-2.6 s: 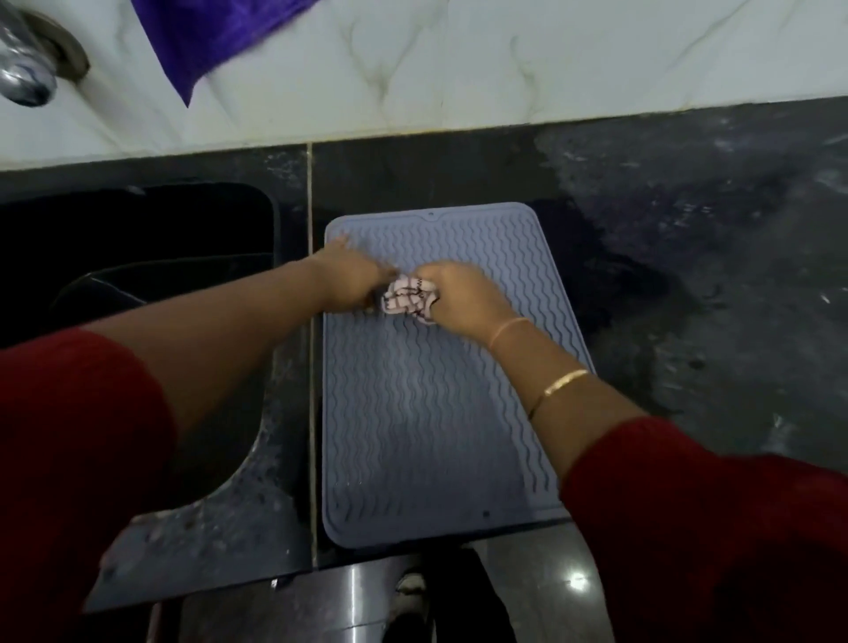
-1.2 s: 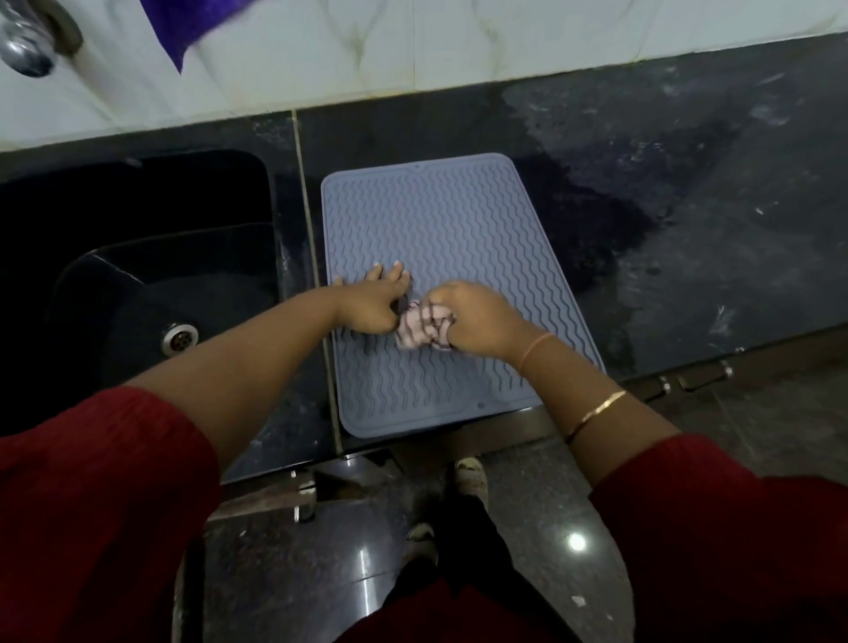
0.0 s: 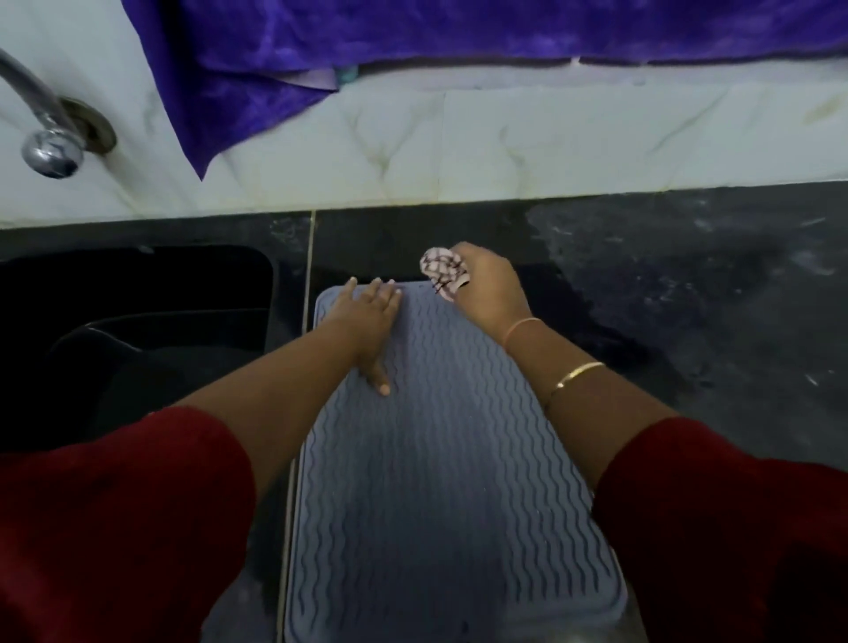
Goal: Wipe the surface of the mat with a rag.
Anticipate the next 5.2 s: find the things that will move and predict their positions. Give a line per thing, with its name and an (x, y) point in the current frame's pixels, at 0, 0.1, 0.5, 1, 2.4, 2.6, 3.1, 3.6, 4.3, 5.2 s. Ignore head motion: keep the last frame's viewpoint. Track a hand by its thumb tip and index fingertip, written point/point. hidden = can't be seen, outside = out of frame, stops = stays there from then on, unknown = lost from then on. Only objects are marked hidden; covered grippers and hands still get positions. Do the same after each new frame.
checkered rag: (445, 272) (422, 275) (416, 352) (411, 329) (437, 474) (439, 464) (449, 548) (433, 532) (474, 633) (502, 269)
left hand: (386, 388)/(396, 286) (387, 388)/(393, 288) (389, 387)/(392, 284) (395, 387)/(394, 285) (396, 380)/(397, 295) (400, 378)/(409, 297) (378, 388)/(399, 344) (413, 443)/(400, 392) (431, 468)/(412, 412) (418, 376)/(403, 286)
right hand: (452, 282)/(448, 264) (432, 292)/(424, 260) (427, 354)/(406, 323) (430, 330)/(409, 308) (445, 467)/(411, 441) (445, 469)/(421, 457) (457, 547)/(422, 521) (445, 548)/(428, 506) outside/(458, 619) (488, 268)/(495, 257)

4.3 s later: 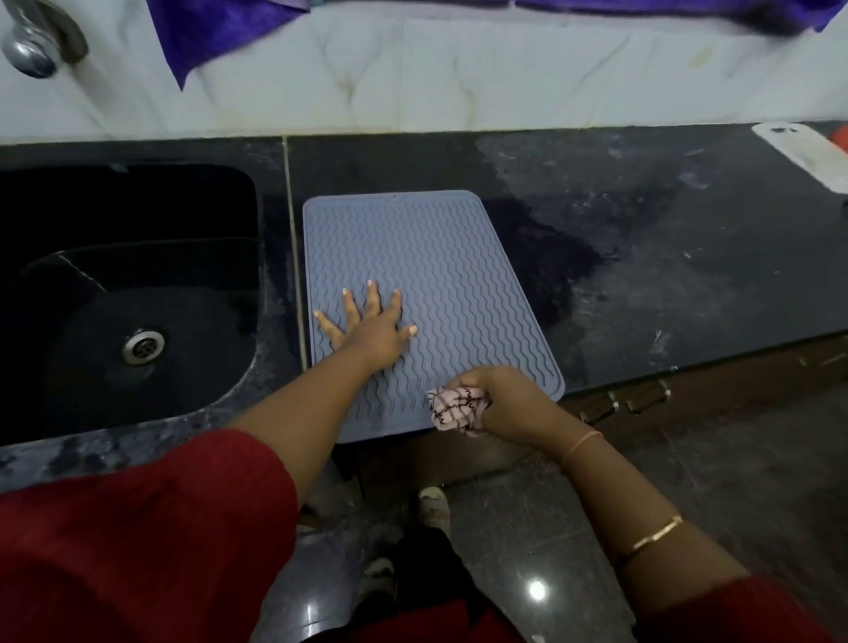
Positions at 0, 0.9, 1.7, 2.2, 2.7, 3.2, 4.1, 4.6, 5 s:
checkered rag: (458, 408) (461, 165) (405, 214) (422, 259) (429, 261) (426, 276) (467, 384) (473, 372) (526, 258)
left hand: (414, 324)/(395, 287) (397, 259)/(379, 190) (401, 257)/(381, 191) (401, 253)/(381, 188) (402, 244)/(380, 184) (399, 241)/(377, 214) (421, 262)/(408, 236) (443, 296)/(421, 259) (434, 280)/(420, 264)
right hand: (468, 419)/(446, 403) (451, 163)/(455, 157) (421, 213)/(403, 195) (436, 258)/(415, 249) (441, 267)/(432, 262) (444, 277)/(428, 270) (480, 390)/(457, 375) (491, 369)/(478, 368) (516, 257)/(501, 254)

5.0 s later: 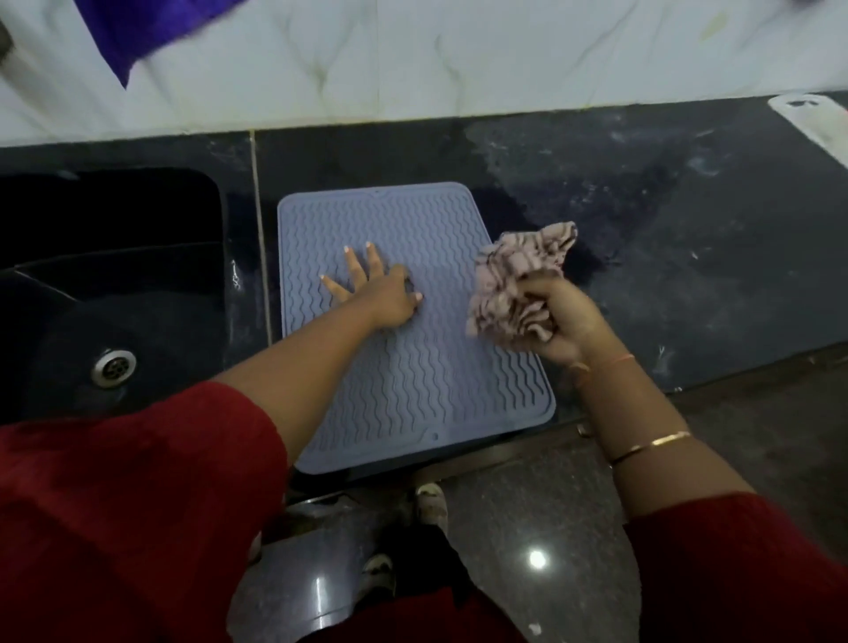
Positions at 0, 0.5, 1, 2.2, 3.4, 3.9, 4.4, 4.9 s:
checkered rag: (517, 281) (433, 163) (396, 202) (394, 213) (432, 305) (476, 363) (493, 359) (459, 182)
left hand: (418, 297)/(404, 276) (402, 282)/(389, 189) (403, 271)/(388, 190) (402, 266)/(385, 183) (418, 340)/(416, 268) (421, 337)/(427, 282) (431, 326)/(426, 288) (391, 264)/(397, 175)
right hand: (505, 281)/(489, 275) (432, 171)/(431, 158) (418, 201)/(399, 187) (412, 219)/(401, 208) (447, 315)/(443, 308) (483, 367)/(482, 370) (486, 360)/(484, 363) (464, 182)/(457, 185)

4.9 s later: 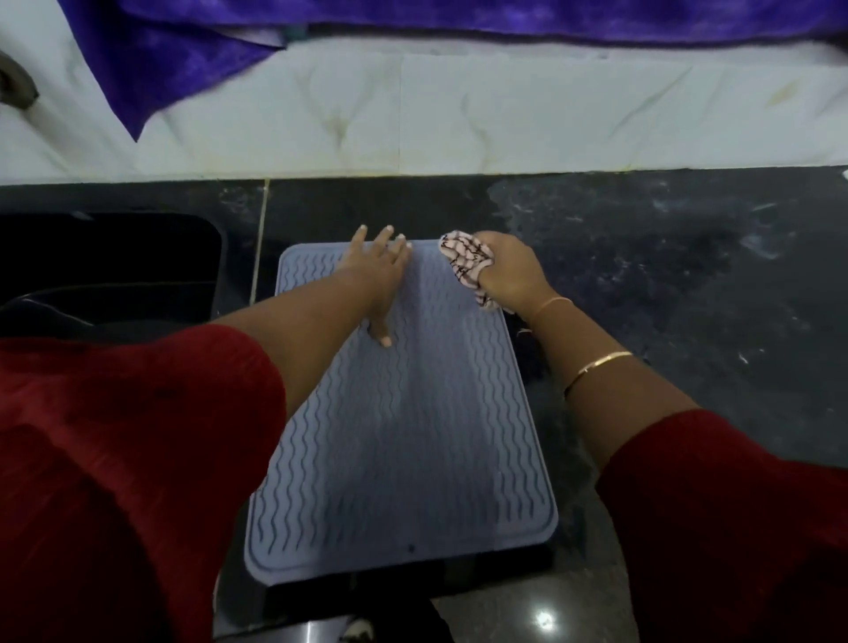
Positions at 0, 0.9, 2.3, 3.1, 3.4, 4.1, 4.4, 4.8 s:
checkered rag: (466, 260) (431, 246) (437, 291) (438, 348) (466, 492) (465, 503) (448, 489) (469, 477)
left hand: (385, 339)/(403, 241) (388, 336)/(406, 247) (396, 341)/(417, 259) (399, 416)/(418, 324) (403, 413)/(424, 319) (411, 445)/(440, 354) (417, 477)/(457, 382) (419, 482)/(458, 381)
right hand: (471, 261)/(465, 262) (444, 254)/(432, 238) (445, 299)/(442, 289) (455, 362)/(449, 344) (484, 495)/(454, 458) (476, 514)/(456, 495) (472, 501)/(456, 480) (485, 493)/(466, 476)

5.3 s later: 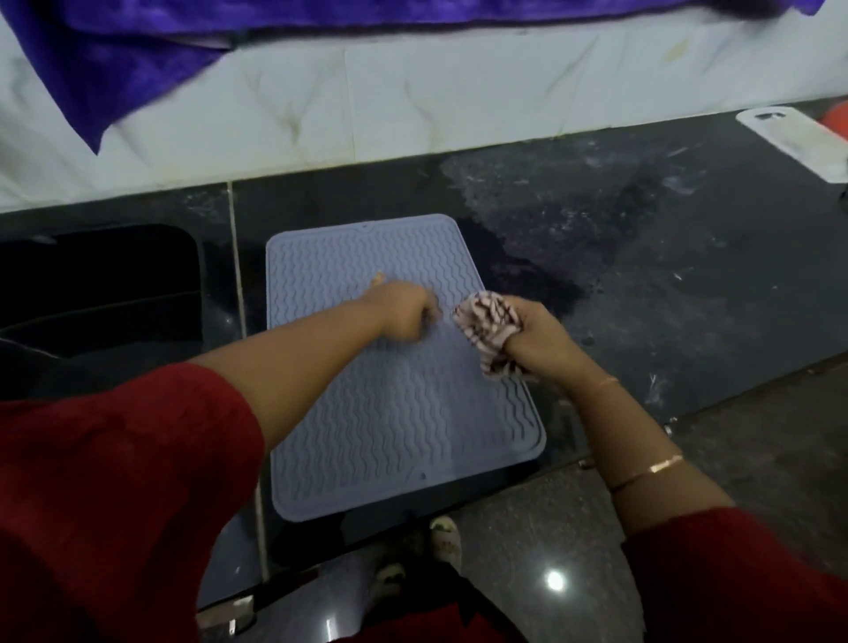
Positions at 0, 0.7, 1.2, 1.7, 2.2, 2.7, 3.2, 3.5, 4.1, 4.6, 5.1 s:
checkered rag: (489, 330) (418, 215) (432, 200) (465, 293) (468, 342) (466, 344) (466, 347) (501, 428) (493, 442) (519, 440) (603, 275)
left hand: (422, 330)/(437, 317) (404, 275)/(414, 221) (399, 267)/(408, 212) (402, 276)/(406, 207) (405, 274)/(407, 205) (439, 290)/(445, 268) (455, 323)/(435, 282) (449, 324)/(426, 286) (473, 364)/(450, 312) (483, 379)/(478, 333) (463, 317)/(458, 298)
right hand: (476, 315)/(470, 321) (430, 227)/(426, 210) (435, 210)/(435, 208) (474, 294)/(463, 296) (479, 341)/(463, 337) (482, 347)/(465, 336) (482, 351)/(473, 349) (517, 432)/(490, 421) (501, 446)/(497, 446) (517, 446)/(505, 440) (587, 274)/(586, 262)

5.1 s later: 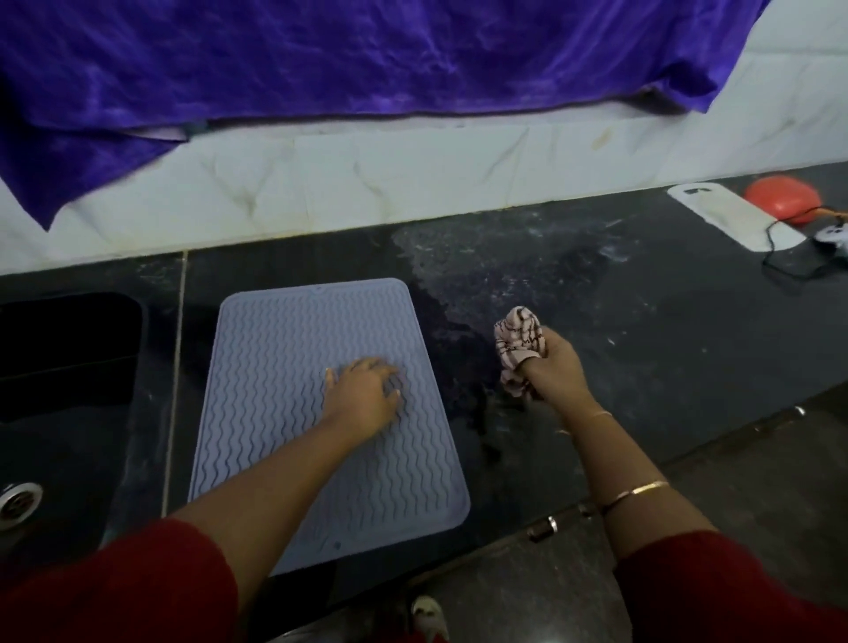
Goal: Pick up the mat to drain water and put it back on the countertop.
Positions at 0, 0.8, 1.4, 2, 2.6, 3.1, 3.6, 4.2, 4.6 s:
checkered rag: (519, 347) (501, 343) stops
grey ribbed silicone drying mat: (325, 411) (325, 411) (329, 402) (324, 386) (286, 182) (243, 118) (252, 130) (258, 148) (248, 33)
left hand: (396, 385)/(395, 365) (316, 437)/(311, 410) (301, 560)/(313, 481) (290, 525)/(259, 477) (91, 43)/(123, 46) outside outside outside outside
right hand: (509, 344)/(505, 334) (399, 417)/(381, 391) (329, 516)/(341, 489) (354, 493)/(343, 460) (346, 56)/(321, 68) outside outside outside outside

